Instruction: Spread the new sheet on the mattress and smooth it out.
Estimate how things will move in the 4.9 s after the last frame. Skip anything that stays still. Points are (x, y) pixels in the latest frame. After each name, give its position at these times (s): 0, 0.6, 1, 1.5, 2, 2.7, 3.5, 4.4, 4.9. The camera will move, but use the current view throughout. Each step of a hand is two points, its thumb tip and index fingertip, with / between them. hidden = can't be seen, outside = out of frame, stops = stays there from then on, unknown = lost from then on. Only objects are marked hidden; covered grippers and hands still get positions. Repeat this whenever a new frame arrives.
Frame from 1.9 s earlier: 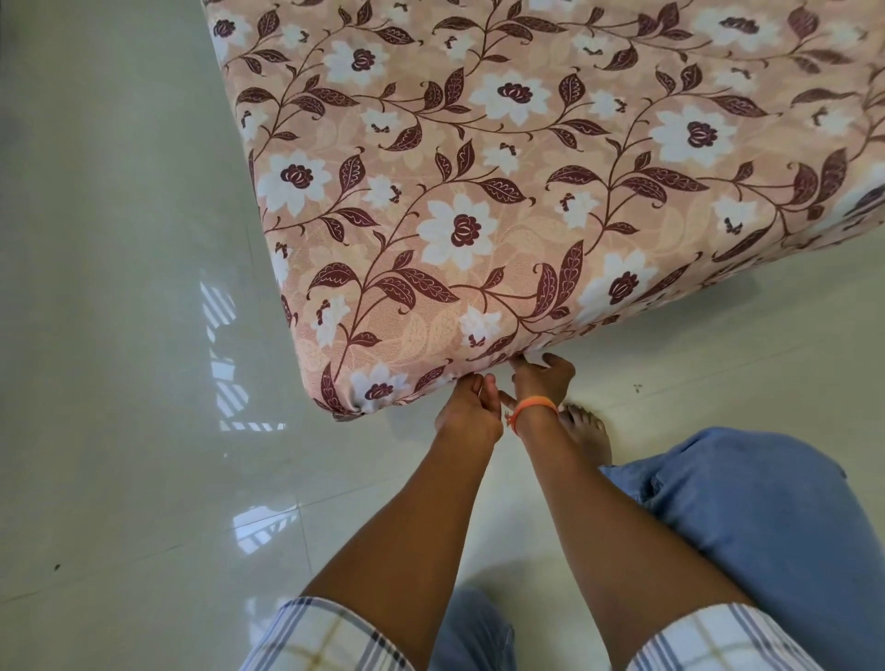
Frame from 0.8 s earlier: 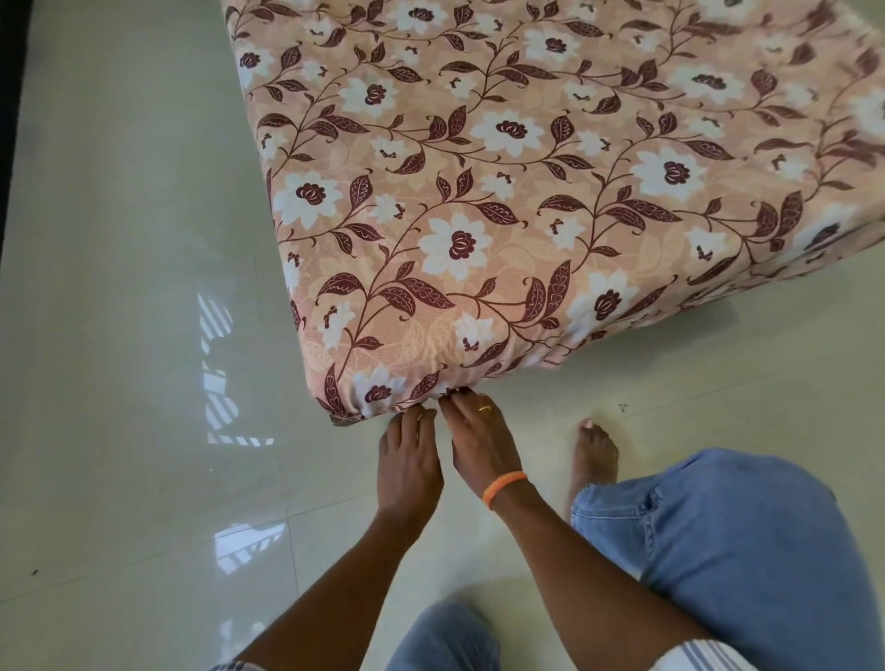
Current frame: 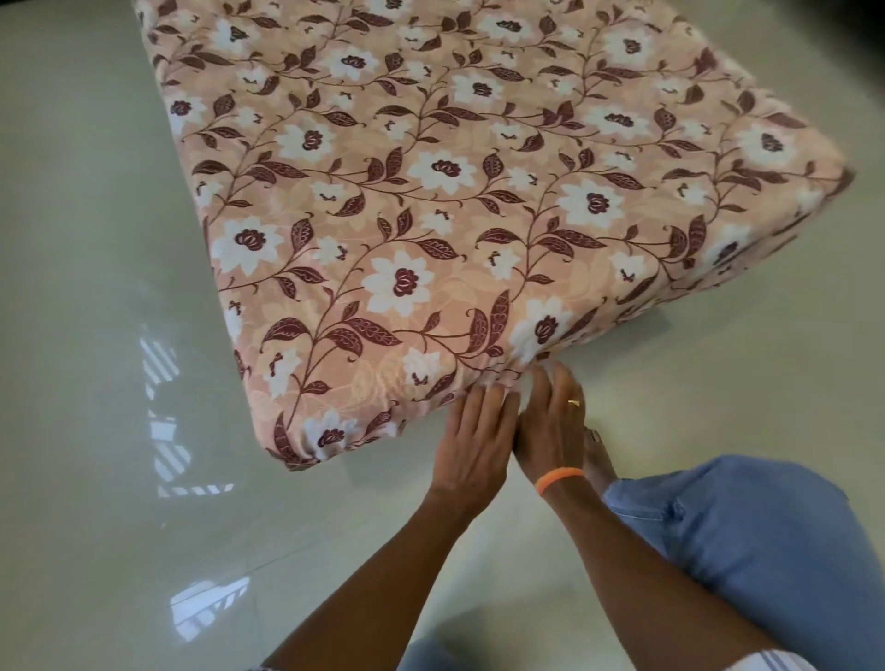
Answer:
peach floral bedsheet: (456, 187) (513, 184) (495, 193) (497, 203) (498, 200) (491, 206) (501, 184) stops
left hand: (495, 434)/(503, 401) (542, 396)/(535, 340) (538, 386)/(530, 390) (557, 382)/(552, 386) (544, 383)/(541, 391) (523, 425)/(511, 376) (577, 414)/(584, 390) (599, 373)/(596, 321) (624, 379)/(634, 338)
right hand: (524, 409)/(534, 372) (564, 398)/(545, 348) (604, 332)/(609, 338) (603, 363)/(605, 366) (604, 343)/(633, 332) (543, 392)/(536, 354) (598, 394)/(592, 365) (623, 354)/(605, 325) (643, 343)/(639, 309)

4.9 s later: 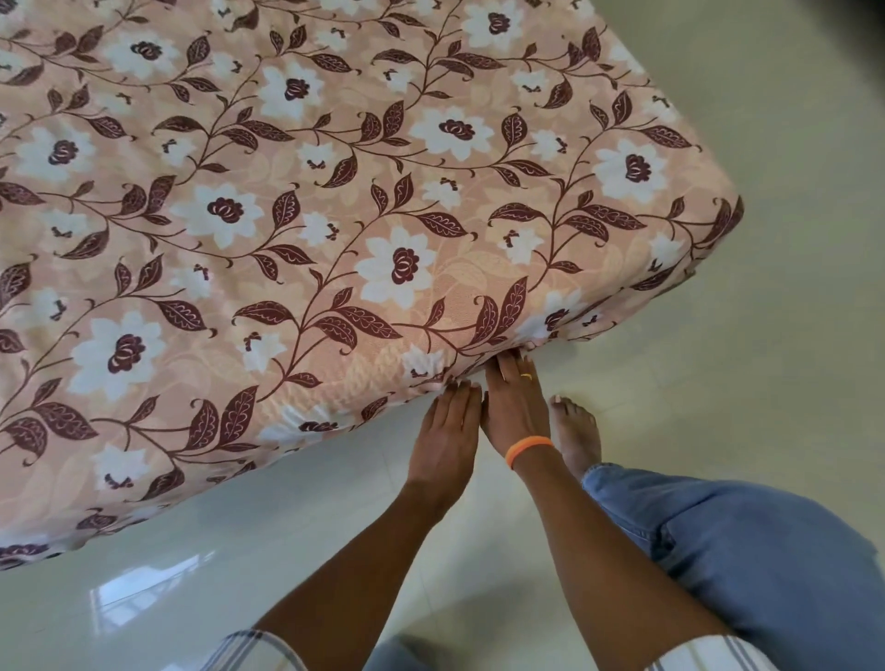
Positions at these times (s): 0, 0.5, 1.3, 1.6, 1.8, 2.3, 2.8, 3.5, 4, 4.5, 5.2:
peach floral bedsheet: (304, 208) (328, 211) (358, 205) (368, 205) (373, 205) (387, 204) (399, 203) (412, 211) (428, 217) (418, 209) (329, 9)
left hand: (453, 448)/(472, 397) (475, 430)/(487, 389) (516, 415)/(527, 357) (544, 380)/(541, 366) (554, 380)/(568, 352) (589, 355)/(590, 301) (565, 361)/(583, 330) (594, 342)/(626, 298) (600, 334)/(637, 288) (604, 336)/(625, 324) (509, 298)/(475, 252)
right hand: (488, 402)/(489, 360) (511, 410)/(501, 387) (540, 376)/(544, 327) (586, 353)/(600, 319) (569, 357)/(584, 311) (577, 363)/(599, 321) (595, 335)/(612, 296) (629, 303)/(635, 284) (654, 316)/(670, 291) (652, 291)/(696, 268) (583, 272)/(590, 228)

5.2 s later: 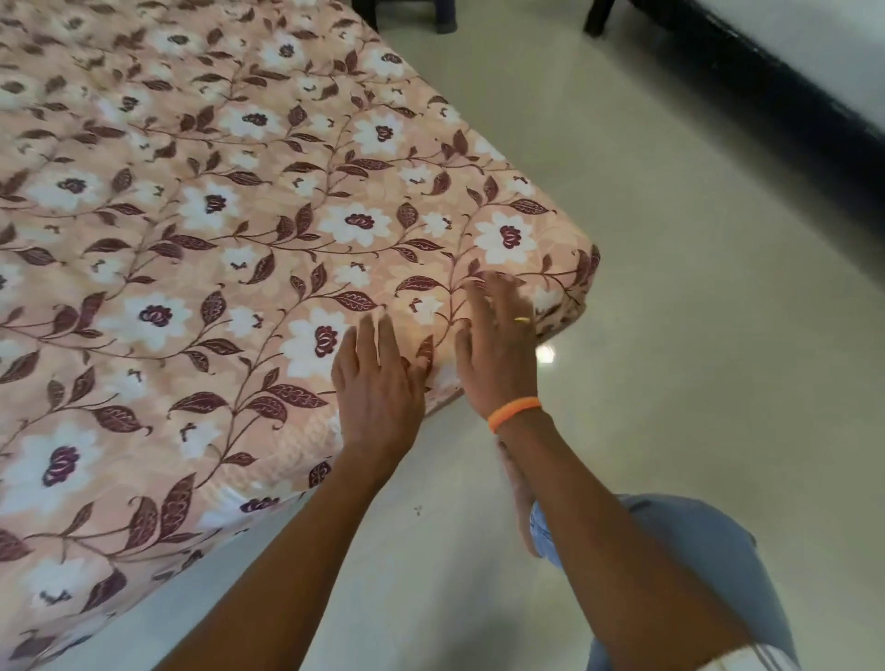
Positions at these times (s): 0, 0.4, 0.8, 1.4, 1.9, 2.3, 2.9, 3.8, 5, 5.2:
peach floral bedsheet: (228, 263) (228, 263) (228, 263) (228, 263) (228, 263) (228, 263) (228, 263) (228, 263) outside outside
left hand: (413, 356)/(379, 322) (305, 386)/(303, 351) unknown
right hand: (468, 326)/(468, 290) (317, 357)/(321, 356) outside unknown

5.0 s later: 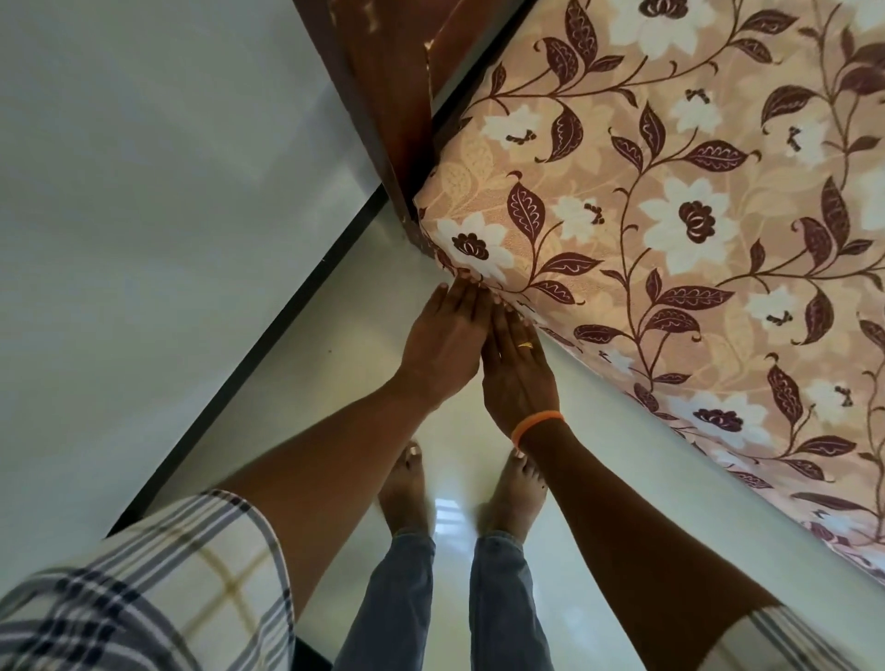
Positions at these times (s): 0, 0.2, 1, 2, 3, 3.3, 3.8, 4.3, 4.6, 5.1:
peach floral bedsheet: (684, 228) (684, 231) (702, 226) (665, 251) (723, 297) (718, 320) (769, 328) (735, 342) (766, 345) (854, 370)
left hand: (471, 341)/(474, 299) (463, 338)/(471, 299) (487, 328)/(501, 309) (578, 411)/(604, 353) (746, 555)/(806, 512) (749, 546)/(808, 502) outside (874, 630)/outside outside outside
right hand: (491, 361)/(490, 317) (492, 360)/(492, 316) (513, 363)/(525, 306) (608, 454)/(661, 401) (781, 559)/(845, 530) (777, 555)/(827, 515) outside (877, 636)/outside outside outside

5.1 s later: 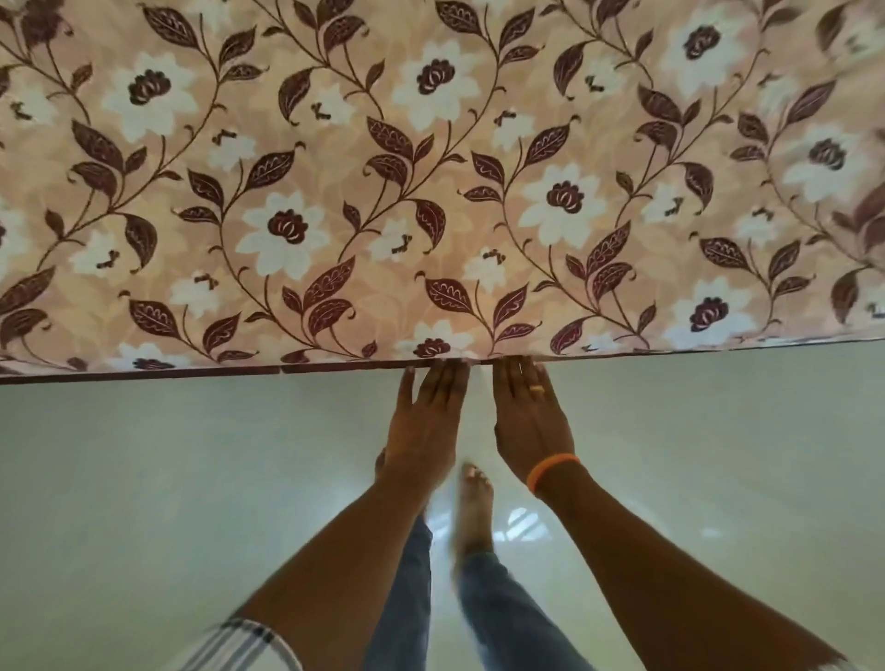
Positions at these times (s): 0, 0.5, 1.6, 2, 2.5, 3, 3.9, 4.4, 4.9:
peach floral bedsheet: (442, 180) (457, 210) (570, 267) (605, 255) (698, 238) (533, 159) (533, 159) (533, 159) (678, 208)
left hand: (452, 432)/(456, 361) (480, 402)/(468, 352) (596, 403)/(590, 348) (645, 398)/(634, 386) (712, 372)/(746, 341) (828, 423)/(815, 402) outside outside outside
right hand: (515, 420)/(507, 367) (488, 396)/(497, 341) (628, 416)/(643, 348) (653, 403)/(649, 371) (760, 369)/(833, 334) outside outside outside outside

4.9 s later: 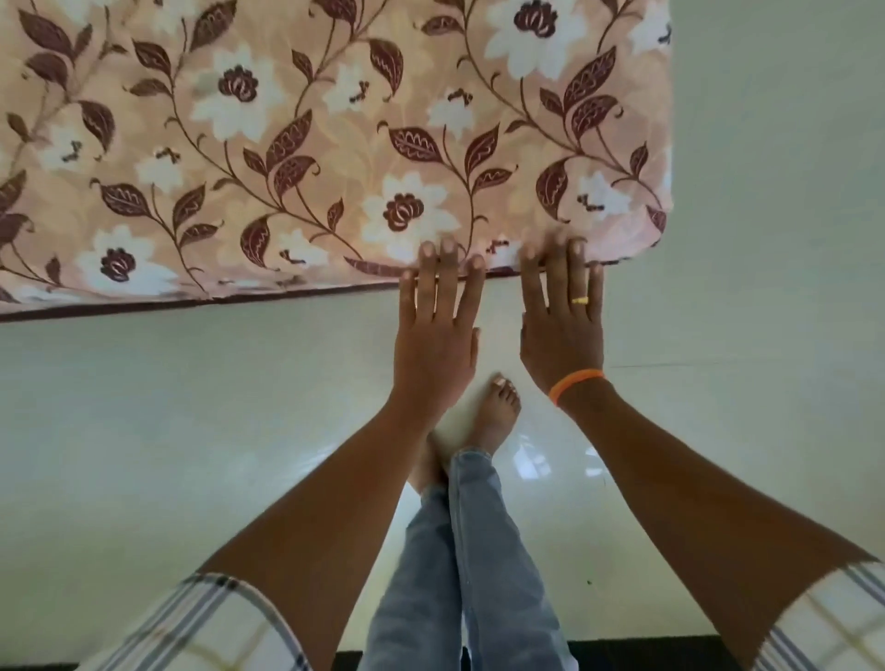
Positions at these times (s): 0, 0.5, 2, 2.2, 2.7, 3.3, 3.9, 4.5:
peach floral bedsheet: (332, 145) (372, 174) (316, 89) outside outside outside outside (432, 85)
left hand: (476, 325)/(471, 261) (476, 322)/(486, 263) (594, 260)/(579, 193) (609, 296)/(598, 222) (632, 92)/(570, 58) outside outside outside
right hand: (532, 313)/(534, 247) (525, 311)/(568, 253) (611, 221)/(661, 161) (646, 247)/(680, 205) (728, 43)/(710, 51) outside outside outside

